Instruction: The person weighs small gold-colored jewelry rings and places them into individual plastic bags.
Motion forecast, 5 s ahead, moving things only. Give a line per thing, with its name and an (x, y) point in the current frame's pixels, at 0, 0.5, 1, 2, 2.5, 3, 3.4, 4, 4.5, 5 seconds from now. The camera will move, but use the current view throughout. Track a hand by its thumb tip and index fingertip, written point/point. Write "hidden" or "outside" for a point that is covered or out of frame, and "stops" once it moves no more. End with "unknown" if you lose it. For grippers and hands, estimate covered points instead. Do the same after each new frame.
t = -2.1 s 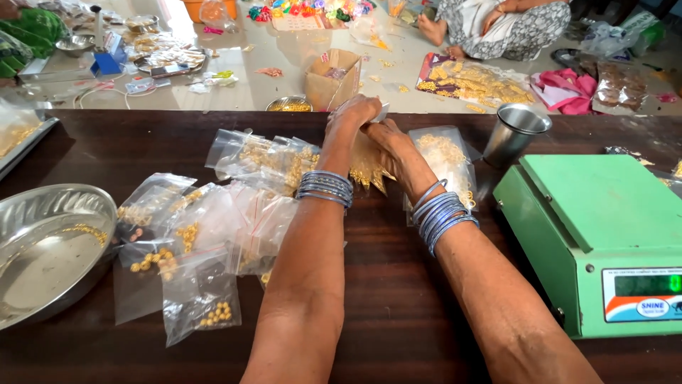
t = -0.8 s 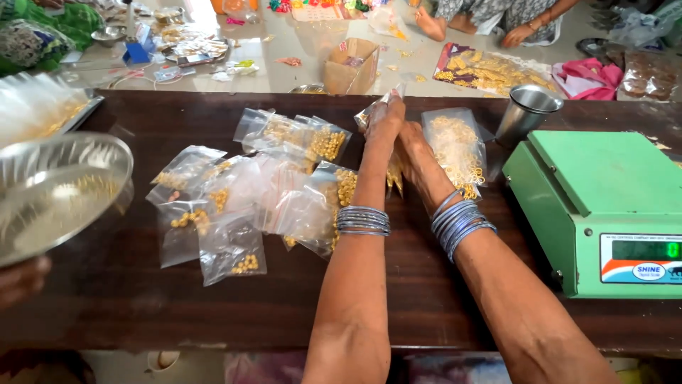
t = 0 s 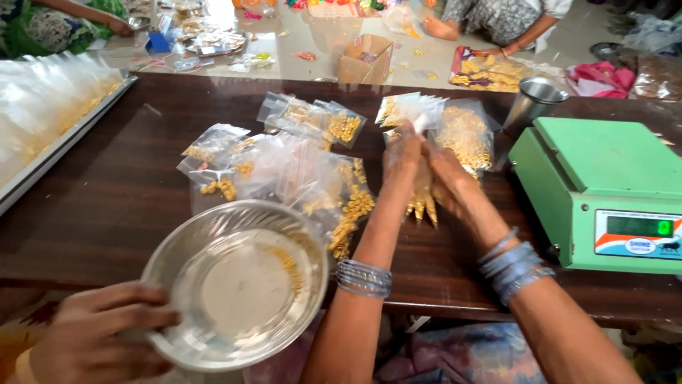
stack of clear bags of gold rings: (422, 192) (476, 245) (506, 239) (484, 234) (463, 238) stops
small bunch of clear bags of gold pieces: (410, 111) (410, 111) (410, 111) (402, 115) (398, 114) (389, 128) (379, 141) (413, 171) (417, 163) (398, 170)
left hand: (405, 122)/(419, 142) (452, 179)/(445, 179) (465, 204)/(447, 192) (473, 212)/(435, 195) (293, 217)/(320, 191) (249, 200)/(260, 148) (239, 160)/(266, 138) (226, 186)/(259, 164) (251, 176)/(270, 158) (244, 196)/(261, 173)
right hand: (428, 151)/(405, 143) (458, 194)/(443, 201) (490, 196)/(492, 192) (429, 135)/(415, 101) (400, 134)/(393, 129) (399, 140)/(380, 124) (398, 141)/(380, 136) (428, 190)/(418, 180) (467, 183)/(449, 173) (415, 187)/(403, 179)

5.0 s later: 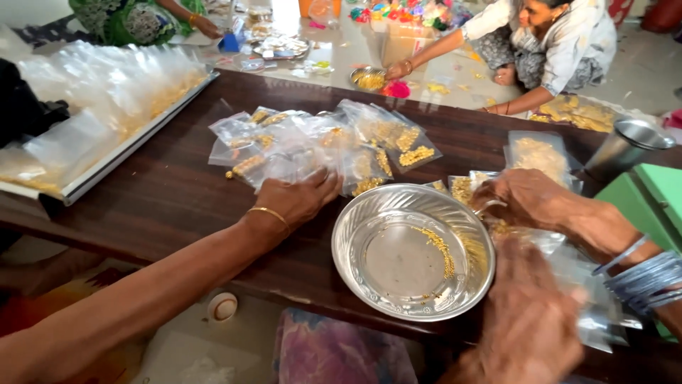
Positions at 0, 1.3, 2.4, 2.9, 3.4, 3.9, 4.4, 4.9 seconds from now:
small bunch of clear bags of gold pieces: (474, 190) (496, 184) (507, 194) stops
pile of zip bags of gold beads: (288, 149) (288, 141) (236, 151) (243, 147) stops
clear bag of gold pieces: hidden hidden hidden hidden hidden (499, 169) (521, 194) (548, 205)
left hand: (318, 191)/(337, 172) (298, 126)/(302, 118) (288, 153)/(308, 150) (351, 146)/(374, 124) (378, 150)/(416, 147) (448, 129)/(436, 95) (529, 165)/(526, 161) (534, 177)/(520, 170)
right hand: (486, 210)/(473, 200) (499, 197)/(494, 194) (496, 212)/(477, 192) (505, 214)/(482, 192) (528, 212)/(506, 182) (533, 145)/(523, 145) (547, 150)/(534, 154) (608, 175)/(576, 164)

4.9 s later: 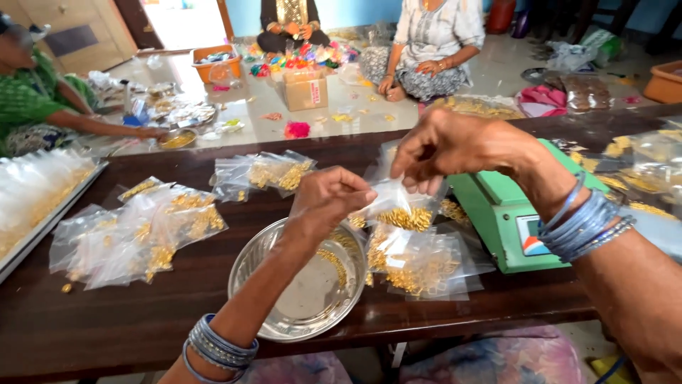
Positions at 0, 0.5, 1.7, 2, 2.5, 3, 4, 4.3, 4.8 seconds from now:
clear bag of gold pieces: (401, 208) (465, 204) (513, 176) (513, 176) (513, 176) (513, 176) (519, 210) (505, 223) (529, 244)
left hand: (371, 192)/(364, 188) (437, 183)/(436, 185) (477, 155)/(454, 178) (461, 136)/(432, 170) (450, 132)/(423, 163) (458, 134)/(434, 170) (539, 153)/(503, 154) (459, 206)/(459, 163) (401, 276)/(394, 235)
right hand: (415, 176)/(394, 174) (454, 175)/(448, 165) (558, 372)/(535, 361) (555, 376)/(539, 365) outside/(543, 372) outside/(540, 377) (545, 186)/(573, 136) (532, 197)/(535, 191) (566, 218)/(575, 214)

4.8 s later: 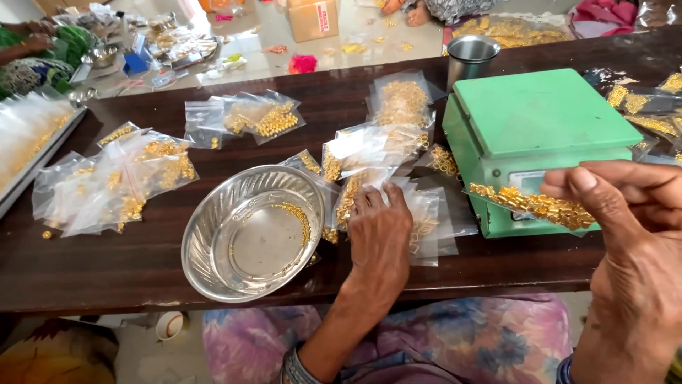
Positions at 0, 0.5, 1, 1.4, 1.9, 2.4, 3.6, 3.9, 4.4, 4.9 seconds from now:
clear bag of gold pieces: (533, 197) (535, 203) (562, 199) (678, 224) outside outside outside outside outside (665, 194)
clear bag of gold pieces: (352, 195) (362, 180) (375, 161) (508, 97) (516, 100) (516, 103) (516, 103) (517, 106) (482, 63) (483, 68)
left hand: (387, 223)/(382, 178) (374, 176)/(370, 188) (341, 129)/(368, 120) (497, 50)/(505, 39) (494, 66)/(499, 60) (465, 42)/(447, 55) (475, 41)/(441, 83) (497, 72)/(454, 101) (460, 36)/(454, 38) (457, 1)/(436, 19)
right hand: (583, 167)/(596, 162) (594, 175)/(597, 167) (639, 172)/(655, 169) outside outside outside outside outside outside outside

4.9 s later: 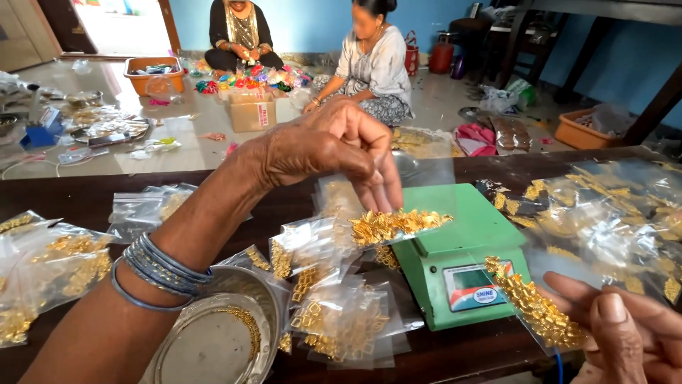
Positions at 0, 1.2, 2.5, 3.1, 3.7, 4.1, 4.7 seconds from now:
clear bag of gold pieces: (538, 299) (507, 290) (557, 292) (549, 298) (527, 300) (504, 299) (417, 279)
clear bag of gold pieces: (399, 213) (379, 235) (384, 233) (385, 242) (382, 247) (385, 244) (381, 266)
left hand: (375, 168)/(361, 178) (360, 212)/(360, 201) (380, 196)/(378, 194) (376, 210)/(375, 202) (381, 218)/(379, 204) (387, 210)/(382, 208) (371, 225)/(391, 234)
right hand: (616, 291)/(606, 295) (559, 281)/(563, 272) (624, 301)/(637, 289) (618, 306)/(623, 289) (594, 304)/(590, 289) (567, 291)/(574, 278) (433, 252)/(440, 234)

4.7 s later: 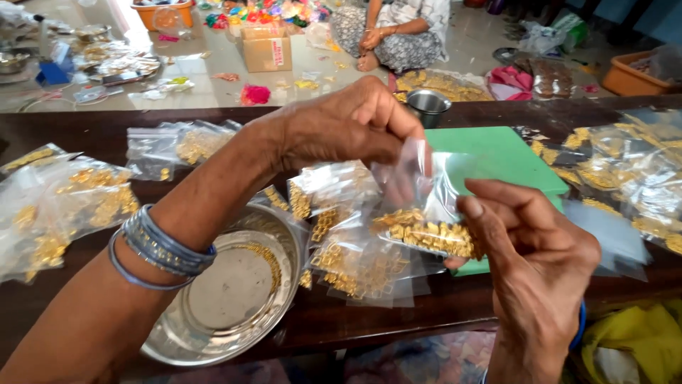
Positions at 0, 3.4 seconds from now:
clear bag of gold pieces: (453, 226) (322, 43)
clear bag of gold pieces: (413, 211) (85, 106)
left hand: (407, 165)/(428, 177) outside/(27, 20)
right hand: (474, 198)/(483, 179) (433, 49)/(501, 24)

